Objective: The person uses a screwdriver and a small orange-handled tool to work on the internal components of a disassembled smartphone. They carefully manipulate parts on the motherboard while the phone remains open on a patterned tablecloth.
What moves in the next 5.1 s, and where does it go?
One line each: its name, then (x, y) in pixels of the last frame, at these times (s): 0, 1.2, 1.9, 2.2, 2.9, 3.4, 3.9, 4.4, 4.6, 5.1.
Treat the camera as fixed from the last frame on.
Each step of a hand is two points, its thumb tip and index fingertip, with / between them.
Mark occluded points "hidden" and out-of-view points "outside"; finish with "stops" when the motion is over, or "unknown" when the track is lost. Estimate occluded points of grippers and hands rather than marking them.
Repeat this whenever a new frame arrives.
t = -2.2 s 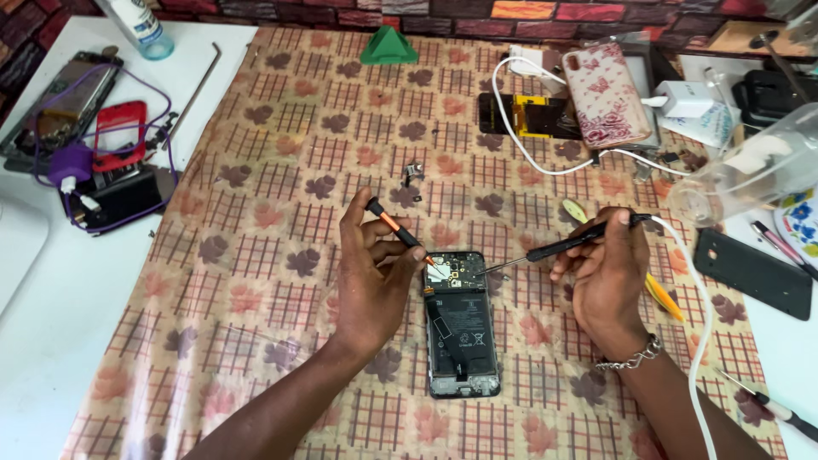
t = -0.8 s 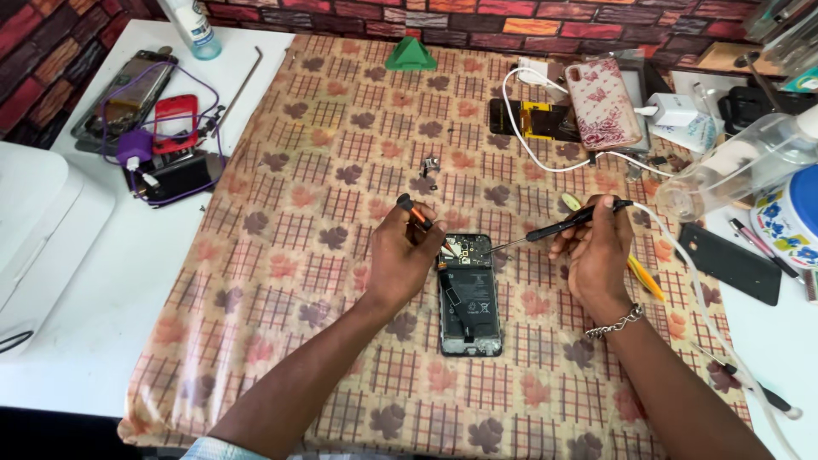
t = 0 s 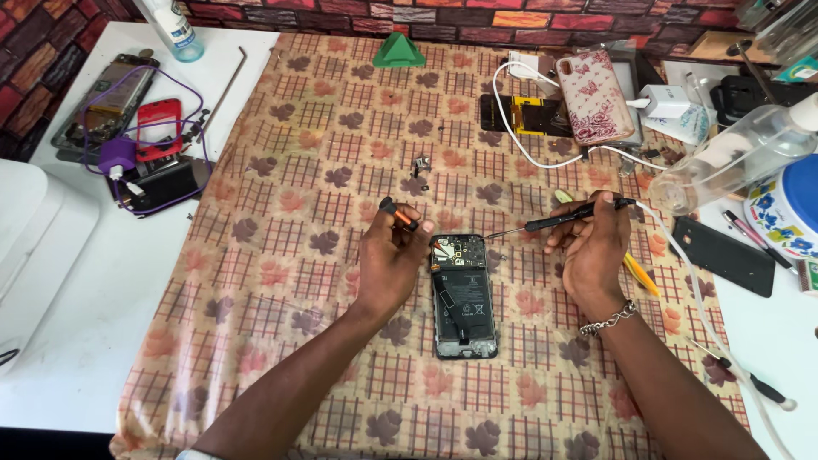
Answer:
black soldering iron with white cord: (565, 218) (618, 184) (603, 207) (556, 199) (561, 214) (560, 215) (570, 217) (573, 222) (577, 224) (578, 237)
left hand: (430, 223)/(416, 220) (403, 214)/(353, 173) (420, 231)/(385, 176) (413, 232)/(381, 176) (407, 225)/(374, 170) (413, 226)/(390, 171) stops
right hand: (610, 192)/(588, 202) (651, 181)/(644, 173) (634, 187)/(630, 191) (585, 182)/(584, 178) (592, 191)/(591, 185) (585, 194)/(589, 190) (599, 198)/(609, 190) (601, 208)/(618, 195) (601, 211)/(622, 199) (588, 232)/(622, 216)

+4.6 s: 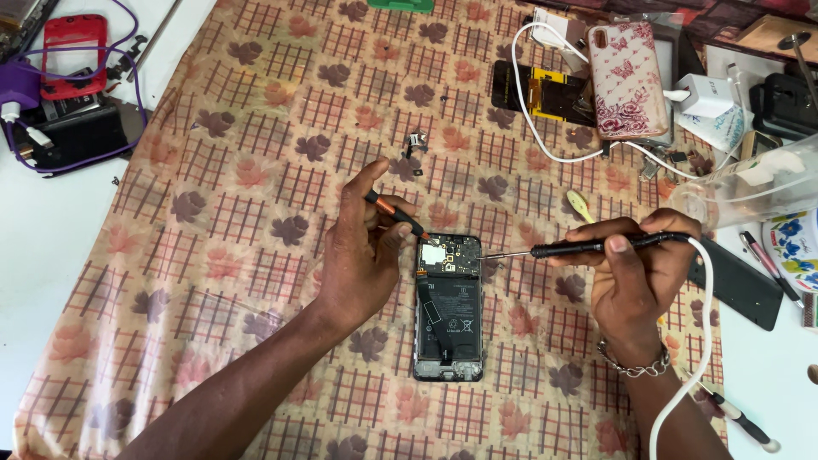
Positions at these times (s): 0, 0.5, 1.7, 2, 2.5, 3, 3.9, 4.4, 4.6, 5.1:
black soldering iron with white cord: (588, 245) (591, 266) (592, 263) (590, 263) (590, 247) (582, 234) (586, 238) (584, 237) (582, 236) (578, 235)
right hand: (619, 236)/(645, 225) (604, 264)/(646, 249) (587, 257)/(642, 255) (583, 259)/(638, 254) (592, 237)/(636, 233) (594, 228)/(627, 213) (597, 227)/(632, 217) (595, 227)/(630, 212) (593, 225)/(626, 212) (592, 222)/(613, 217)

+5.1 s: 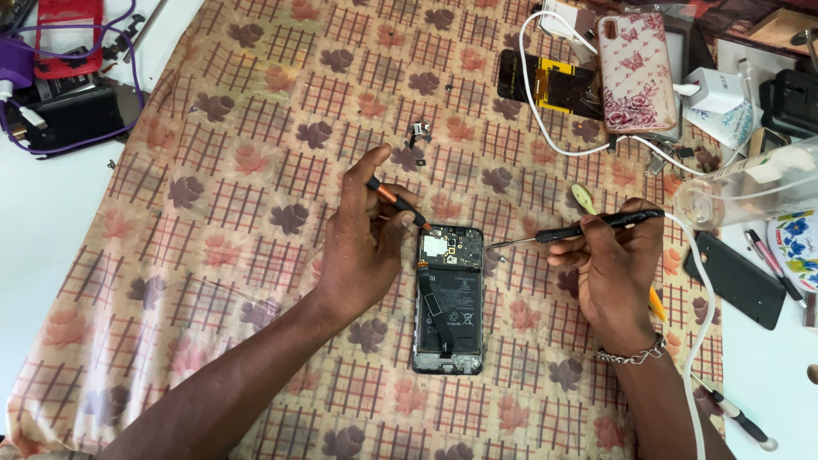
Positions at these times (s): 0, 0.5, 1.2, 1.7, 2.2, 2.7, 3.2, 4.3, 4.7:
black soldering iron with white cord: (579, 230) (590, 232) (585, 233) (585, 234) (587, 236) (589, 236) (591, 236) (596, 253) (588, 273)
right hand: (594, 217)/(615, 213) (607, 219)/(634, 207) (602, 222)/(635, 206) (597, 221)/(633, 217) (599, 222)/(636, 222) (600, 223)/(640, 221) (599, 223)/(640, 225) (590, 239)/(645, 244) (574, 257)/(632, 268)

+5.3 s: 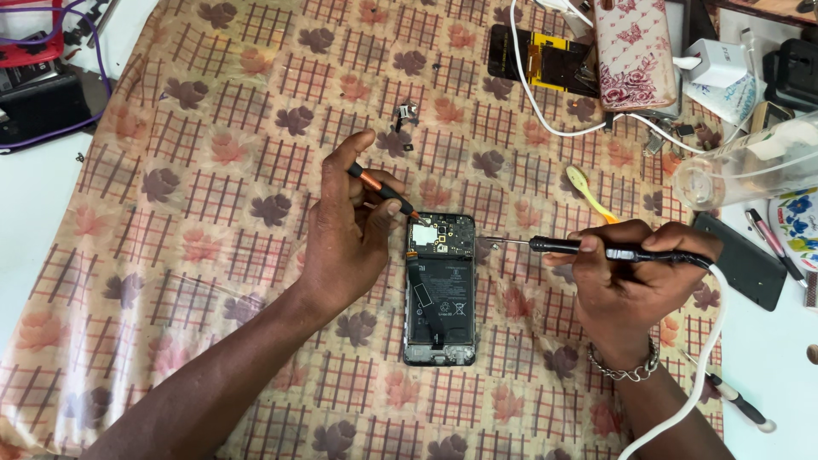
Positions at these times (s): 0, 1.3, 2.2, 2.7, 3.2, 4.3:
right hand: (593, 239)/(648, 247) (585, 239)/(639, 248) (575, 247)/(628, 245) (572, 250)/(622, 243) (585, 237)/(629, 231) (584, 237)/(629, 233)

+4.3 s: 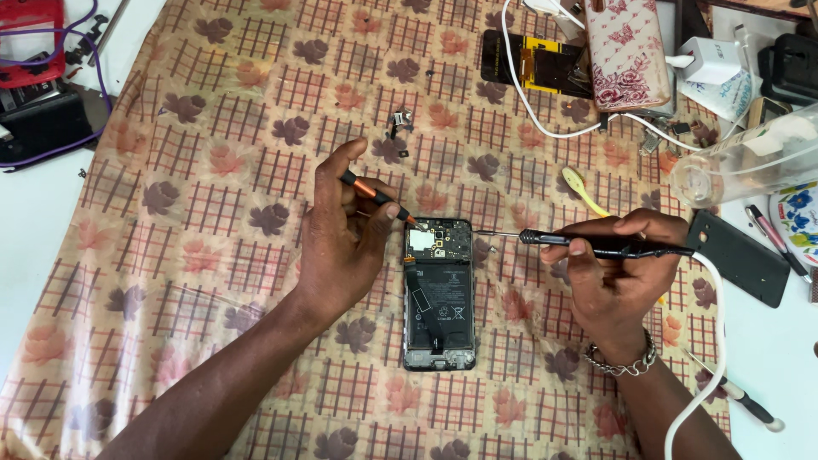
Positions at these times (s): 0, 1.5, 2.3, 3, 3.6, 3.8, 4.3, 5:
right hand: (579, 237)/(622, 232) (575, 246)/(616, 232) (574, 248)/(612, 230) (571, 248)/(608, 235) (572, 247)/(608, 231) (571, 248)/(606, 233) (568, 249)/(603, 234) (566, 253)/(577, 238)

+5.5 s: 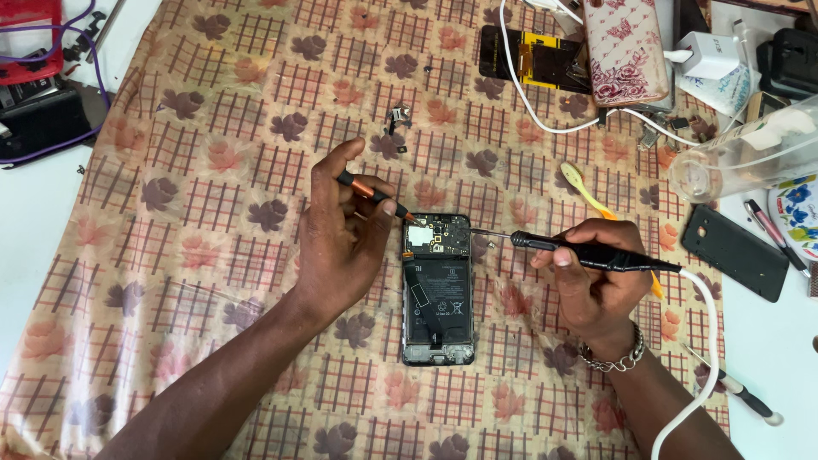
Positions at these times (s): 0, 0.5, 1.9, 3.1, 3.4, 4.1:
black soldering iron with white cord: (578, 249) (578, 250) (586, 233) (583, 230) stops
right hand: (564, 249)/(575, 237) (562, 250)/(574, 238) (587, 230)/(588, 222) (582, 223)/(584, 219) stops

